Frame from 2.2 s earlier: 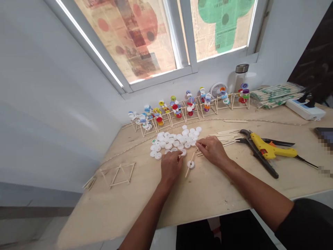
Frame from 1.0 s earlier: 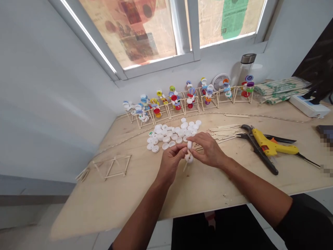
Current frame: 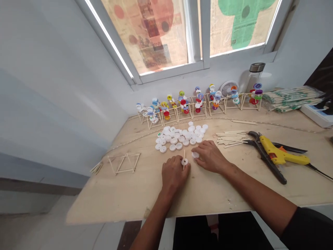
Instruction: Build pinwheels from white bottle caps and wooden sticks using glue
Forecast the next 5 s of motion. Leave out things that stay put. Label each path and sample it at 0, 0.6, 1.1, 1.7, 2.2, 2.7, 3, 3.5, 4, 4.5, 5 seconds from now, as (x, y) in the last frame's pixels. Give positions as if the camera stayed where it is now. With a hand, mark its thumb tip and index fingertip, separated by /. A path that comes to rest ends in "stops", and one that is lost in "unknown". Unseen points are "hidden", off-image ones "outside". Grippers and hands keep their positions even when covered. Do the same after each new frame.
white bottle cap: (195, 155) (193, 159) (193, 159) (193, 159) (193, 159) (193, 159) (193, 159) (192, 154) (192, 149) stops
left hand: (186, 164)/(183, 162) (184, 163)/(183, 153) (195, 163)/(203, 155) (169, 162)/(171, 164) (178, 167)/(181, 163) (183, 166)/(186, 163) (184, 168)/(187, 163) (185, 169)/(188, 165) (185, 169)/(187, 163) (186, 170)/(189, 163) (188, 169)/(190, 162)
right hand: (196, 159)/(192, 153) (199, 151)/(193, 153) (200, 173)/(196, 184) (206, 137)/(202, 137) (230, 123)/(227, 120) (222, 126)/(220, 124) (228, 127)/(225, 124) (199, 162)/(195, 161) (236, 164)/(229, 162) (288, 164)/(280, 150) (284, 159)/(277, 149)

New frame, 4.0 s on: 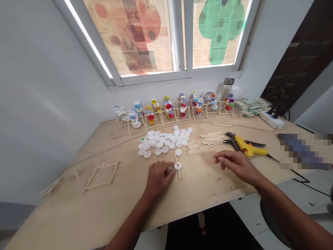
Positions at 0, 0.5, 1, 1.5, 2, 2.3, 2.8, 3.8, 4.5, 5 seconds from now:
yellow hot glue gun: (246, 147) (245, 147) (246, 147) (250, 137) (199, 159) (200, 164) (197, 166) stops
right hand: (220, 159)/(214, 158) (256, 156)/(250, 145) (253, 152)/(248, 145) (243, 147)/(242, 141) (200, 167)/(198, 166) (198, 171)/(199, 173) (195, 172)/(199, 175) stops

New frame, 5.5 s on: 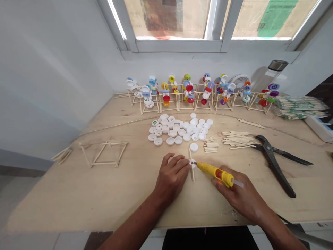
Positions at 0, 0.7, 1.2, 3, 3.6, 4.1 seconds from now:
yellow hot glue gun: (218, 174) (220, 173) (218, 173) outside (288, 161) (289, 162)
right hand: (214, 179)/(221, 185) (217, 179)/(224, 185) (215, 180)/(222, 185) (301, 176)/(302, 165) (288, 166)/(290, 160) (292, 168)/(287, 157)

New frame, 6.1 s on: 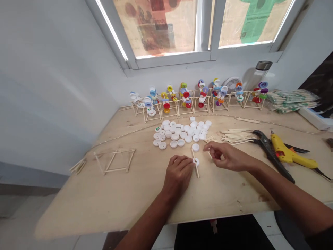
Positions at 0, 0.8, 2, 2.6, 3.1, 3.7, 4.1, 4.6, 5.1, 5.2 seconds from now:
short wooden stick: (210, 154) (204, 162) (201, 159) stops
left hand: (193, 167)/(197, 167) (192, 166)/(197, 166) (191, 166)/(196, 165) (192, 166)/(197, 165) (192, 166)/(197, 165) (190, 166)/(195, 160) (192, 168)/(197, 159) (199, 178)/(199, 161) stops
right hand: (215, 160)/(207, 157) (212, 159)/(211, 162) (206, 158)/(206, 160) (206, 158)/(205, 161) (207, 158)/(205, 161) (209, 154)/(207, 157) (211, 151)/(207, 152) (211, 149)/(208, 151) (213, 146)/(210, 148) (215, 145)/(211, 146)

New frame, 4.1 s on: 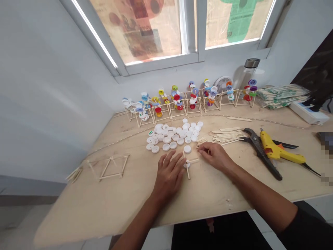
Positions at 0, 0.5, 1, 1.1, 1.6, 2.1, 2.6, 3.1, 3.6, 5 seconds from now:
white cap hub with stick spokes: (187, 164) (188, 165) (189, 165) (188, 166) (187, 166) (190, 171) (189, 169) (190, 167) (184, 166) (183, 165)
short wooden stick: (194, 160) (194, 160) (194, 160) (194, 160) (193, 160) (186, 161) (184, 163) (181, 170) (178, 167) (177, 167)
left hand: (182, 170)/(187, 161) (189, 180)/(189, 163) (189, 180)/(190, 163) (188, 179)/(189, 162) (178, 168)/(187, 159) (176, 169)/(181, 166) (181, 163)/(184, 163) (178, 176)/(180, 172) (176, 170)/(177, 170) (173, 162)/(174, 162)
right hand: (201, 152)/(198, 153) (201, 151)/(198, 152) (203, 148)/(200, 149) (204, 146)/(200, 147) (205, 146)/(201, 147) (205, 146)/(201, 147) (205, 146)/(201, 147) (203, 149)/(200, 151) (202, 152)/(198, 152) (209, 144)/(207, 146)

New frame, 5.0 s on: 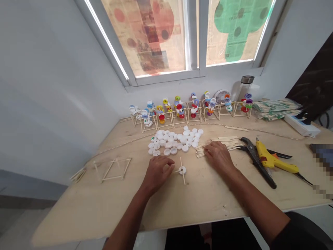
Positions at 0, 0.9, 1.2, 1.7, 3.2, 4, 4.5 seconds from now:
white cap hub with stick spokes: (182, 170) (188, 163) stops
short wooden stick: (176, 172) (183, 163) (182, 164) (182, 164) (183, 163) (183, 162) hidden
left hand: (173, 166)/(174, 167) (182, 165)/(183, 165) (182, 166)/(184, 164) (181, 165)/(185, 164) (181, 164)/(184, 165) (181, 164)/(186, 163) (185, 167)/(189, 164)
right hand: (207, 151)/(205, 153) (205, 151)/(204, 153) (199, 158)/(198, 160) (199, 158)/(198, 162) stops

